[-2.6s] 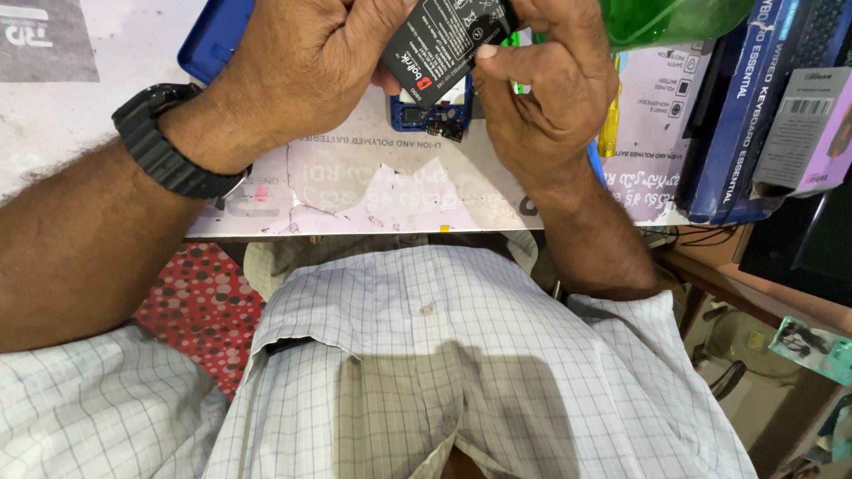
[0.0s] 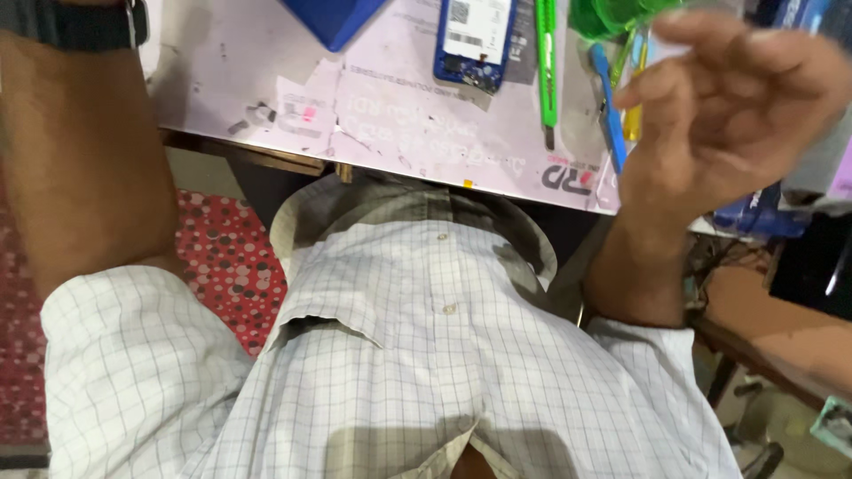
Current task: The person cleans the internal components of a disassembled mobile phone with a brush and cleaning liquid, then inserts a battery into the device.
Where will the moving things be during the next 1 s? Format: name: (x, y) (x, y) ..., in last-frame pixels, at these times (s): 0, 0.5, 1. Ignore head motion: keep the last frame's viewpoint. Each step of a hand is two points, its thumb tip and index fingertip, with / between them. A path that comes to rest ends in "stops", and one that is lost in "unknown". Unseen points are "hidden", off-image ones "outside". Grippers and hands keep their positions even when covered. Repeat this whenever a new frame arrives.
right hand: (666, 54)/(737, 40) (498, 99)/(530, 71) (634, 115)/(650, 105)

